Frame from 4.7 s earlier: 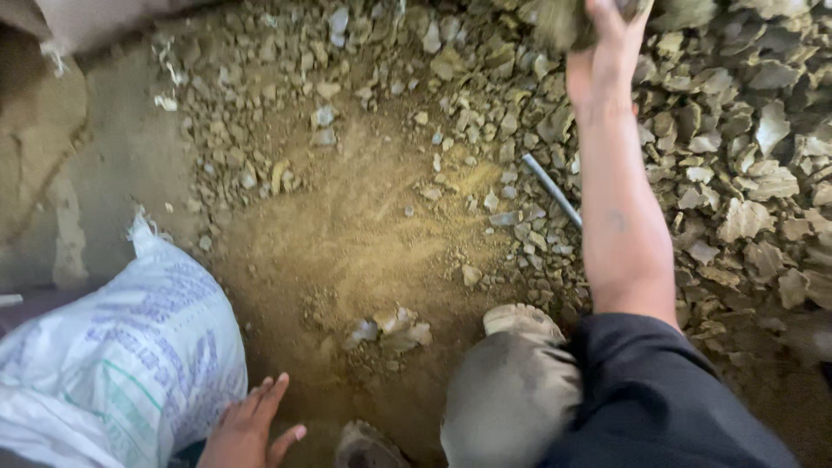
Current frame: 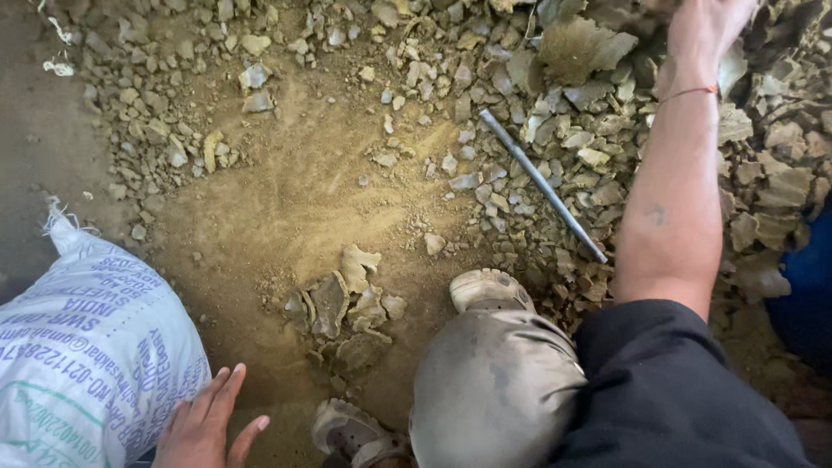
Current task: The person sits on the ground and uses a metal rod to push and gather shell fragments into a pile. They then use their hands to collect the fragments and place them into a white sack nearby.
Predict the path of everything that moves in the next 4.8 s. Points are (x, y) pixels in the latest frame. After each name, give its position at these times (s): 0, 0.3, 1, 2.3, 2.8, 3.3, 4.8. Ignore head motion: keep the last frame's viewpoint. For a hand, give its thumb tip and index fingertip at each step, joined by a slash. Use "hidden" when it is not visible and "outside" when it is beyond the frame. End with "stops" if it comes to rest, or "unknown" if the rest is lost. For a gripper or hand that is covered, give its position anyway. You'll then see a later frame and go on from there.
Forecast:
large flat shell fragment: (581, 49) (581, 49) (527, 64) (530, 76) (355, 320) stops
left hand: (257, 423)/(234, 372) (259, 430)/(236, 372) (262, 428)/(239, 371) (263, 421)/(241, 361) (266, 420)/(244, 361) (259, 423)/(239, 365) (269, 419)/(247, 361)

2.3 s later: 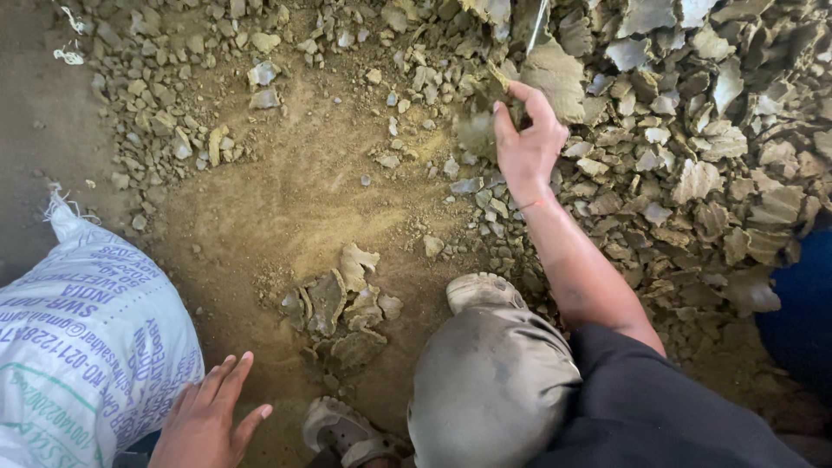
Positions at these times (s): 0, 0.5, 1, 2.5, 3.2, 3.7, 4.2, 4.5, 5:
large flat shell fragment: (553, 78) (356, 315) stops
right hand: (502, 102)/(510, 84) (370, 255)/(353, 206) outside (447, 57)/(473, 4) (439, 197)/(449, 198) unknown

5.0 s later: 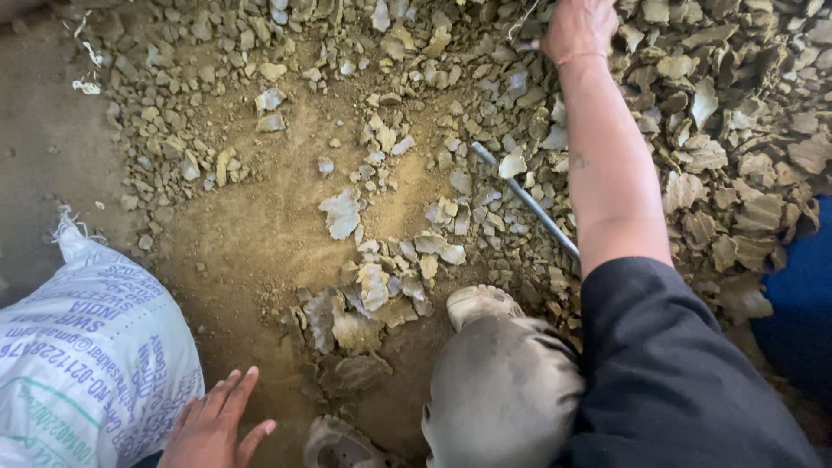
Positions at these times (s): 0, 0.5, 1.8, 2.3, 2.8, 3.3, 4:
ridged tan shell fragment: hidden (517, 90) (412, 273) stops
right hand: (553, 34)/(570, 11) (506, 137)/(487, 111) unknown

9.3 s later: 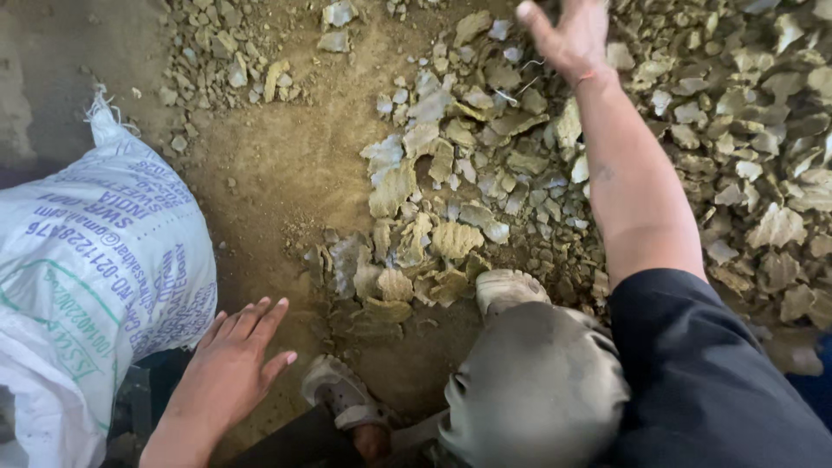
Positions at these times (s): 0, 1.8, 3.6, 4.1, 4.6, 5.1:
ridged tan shell fragment: (456, 239) (456, 239) (456, 239) (456, 239) (428, 242) (401, 260)

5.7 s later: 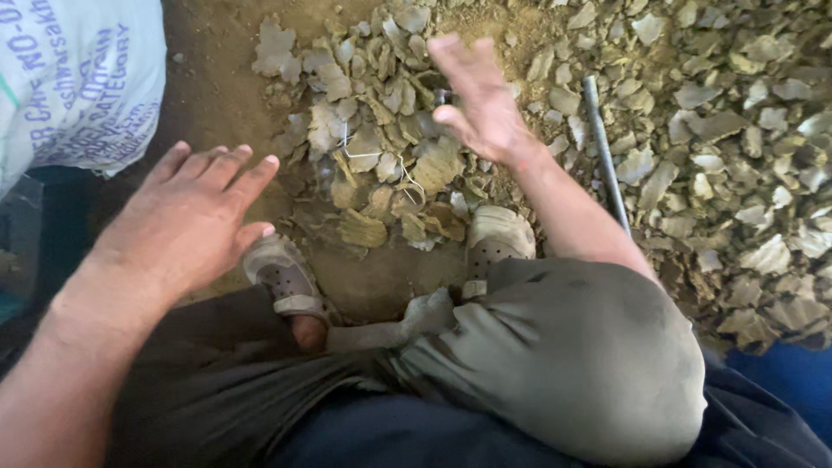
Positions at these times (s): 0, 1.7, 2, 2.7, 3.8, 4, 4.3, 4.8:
metal rod: (607, 165) (460, 150) (468, 107) (475, 104) (480, 121) (503, 72) (508, 38) (448, 88)
right hand: (439, 113)/(448, 46) (477, 220)/(477, 236) (465, 213)/(461, 228) (468, 190)/(466, 213) (493, 187)/(490, 219) (499, 169)/(496, 202) (497, 142)/(491, 176) (444, 135)/(445, 165)

